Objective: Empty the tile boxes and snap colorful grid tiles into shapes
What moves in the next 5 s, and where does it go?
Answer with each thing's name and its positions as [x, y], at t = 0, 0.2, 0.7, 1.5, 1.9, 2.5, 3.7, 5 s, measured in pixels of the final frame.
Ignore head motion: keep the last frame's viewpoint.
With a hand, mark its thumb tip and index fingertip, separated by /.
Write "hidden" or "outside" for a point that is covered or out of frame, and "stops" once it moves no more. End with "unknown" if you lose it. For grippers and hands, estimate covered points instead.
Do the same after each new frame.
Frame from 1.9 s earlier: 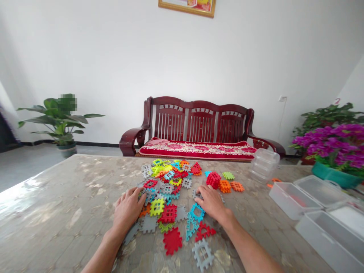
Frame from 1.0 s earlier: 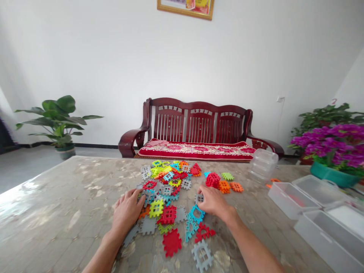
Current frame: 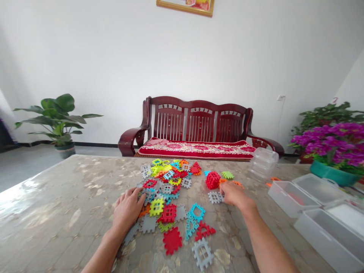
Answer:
gray grid tile: [222, 192] [219, 193] [205, 193] [226, 198] stops
blue square frame tile: [197, 213] [197, 213] [197, 213] [197, 213] [197, 213] [197, 213] [196, 194] [202, 170]
right hand: [229, 198]/[222, 196] [224, 197]/[217, 194] [210, 197]/[204, 191] [232, 200]/[224, 195] [226, 200]/[221, 195] [226, 199]/[221, 199] [198, 193]/[196, 199] [202, 174]/[204, 165]

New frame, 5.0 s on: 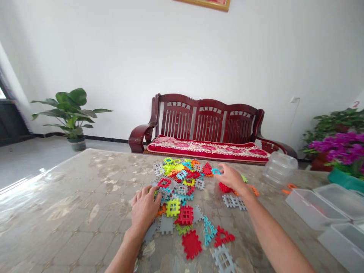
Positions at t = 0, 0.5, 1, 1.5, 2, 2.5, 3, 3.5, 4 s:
blue triangle tile: [209, 231] [209, 231] [209, 231] [209, 212] [211, 198] [218, 207] stops
solid gray square tile: [197, 215] [197, 215] [197, 215] [197, 215] [199, 214] [204, 201] [202, 198] [206, 192] [233, 192]

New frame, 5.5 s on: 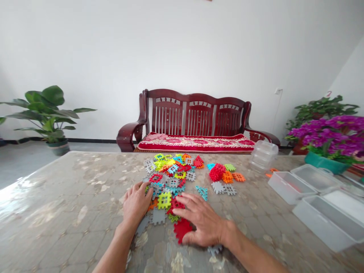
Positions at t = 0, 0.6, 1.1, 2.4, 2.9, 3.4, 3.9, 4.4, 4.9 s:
solid red square tile: [182, 230] [196, 201] [196, 200] [203, 199] [203, 197] [202, 198] [202, 197] [202, 198] [217, 173]
red square grid tile: [177, 204] [185, 191] stops
green square grid tile: [174, 217] [181, 203] stops
right hand: [182, 245]/[174, 211] [196, 206]/[190, 200] [199, 197]/[193, 196] [205, 190]/[201, 184] [201, 200]/[198, 191] [200, 202]/[198, 196] [201, 201]/[202, 196] [203, 203]/[201, 192] [217, 177]/[217, 167]

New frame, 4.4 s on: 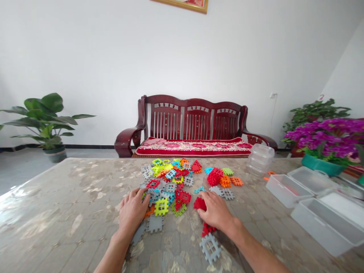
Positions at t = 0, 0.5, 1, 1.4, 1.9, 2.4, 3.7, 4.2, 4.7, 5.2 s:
solid red square tile: [200, 204] [214, 177] [218, 170] [214, 172] stops
red square grid tile: [183, 197] [183, 197] [183, 197] [183, 197] [183, 197] [183, 197] [194, 195] [201, 191] [198, 193] [206, 182]
right hand: [201, 209]/[199, 197] [214, 181]/[214, 171] [219, 170]/[219, 161] [211, 175]/[216, 159] [213, 177]/[214, 163] [206, 183]/[203, 174] [198, 192]/[193, 185] [204, 187]/[201, 179] [196, 197]/[197, 184] [203, 184]/[203, 174]

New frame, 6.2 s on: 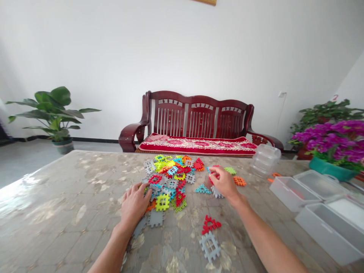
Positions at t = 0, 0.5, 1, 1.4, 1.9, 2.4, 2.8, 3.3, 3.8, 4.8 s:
green square grid tile: [180, 205] [182, 203] [191, 204] [194, 193] [201, 189] [201, 189] [200, 191] [198, 195] [223, 197] [228, 171]
red triangle tile: [180, 197] [179, 197] [186, 198] [189, 185] stops
right hand: [211, 175]/[207, 169] [176, 210]/[178, 190] [190, 205]/[185, 198] [199, 192]/[195, 182] [204, 187]/[200, 180] [200, 195]/[199, 181] [201, 196]/[198, 183] [199, 202]/[196, 188] [228, 201]/[220, 193] [229, 167]/[234, 166]

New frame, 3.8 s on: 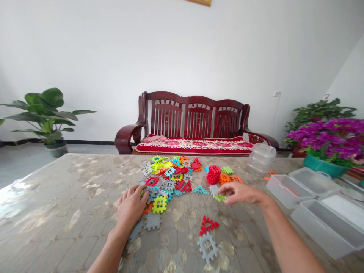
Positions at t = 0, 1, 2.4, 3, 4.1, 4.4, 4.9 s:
green square grid tile: [221, 197] [226, 171] stops
red triangle tile: [208, 225] [208, 225] [208, 225] [208, 225] [200, 191] stops
lime square grid tile: [159, 204] [159, 204] [159, 204] [159, 204] [177, 187] [174, 193] [174, 193]
left hand: [146, 191]/[146, 187] [145, 191]/[145, 187] [165, 182]/[158, 174] [174, 228]/[172, 201] [195, 198]/[196, 187] [165, 199]/[163, 187] [167, 200]/[163, 187]
right hand: [225, 201]/[217, 193] [226, 167]/[231, 166] [214, 196]/[205, 196] [211, 196]/[202, 198] [213, 193]/[205, 194] [211, 194]/[204, 195] [204, 194]/[197, 191]

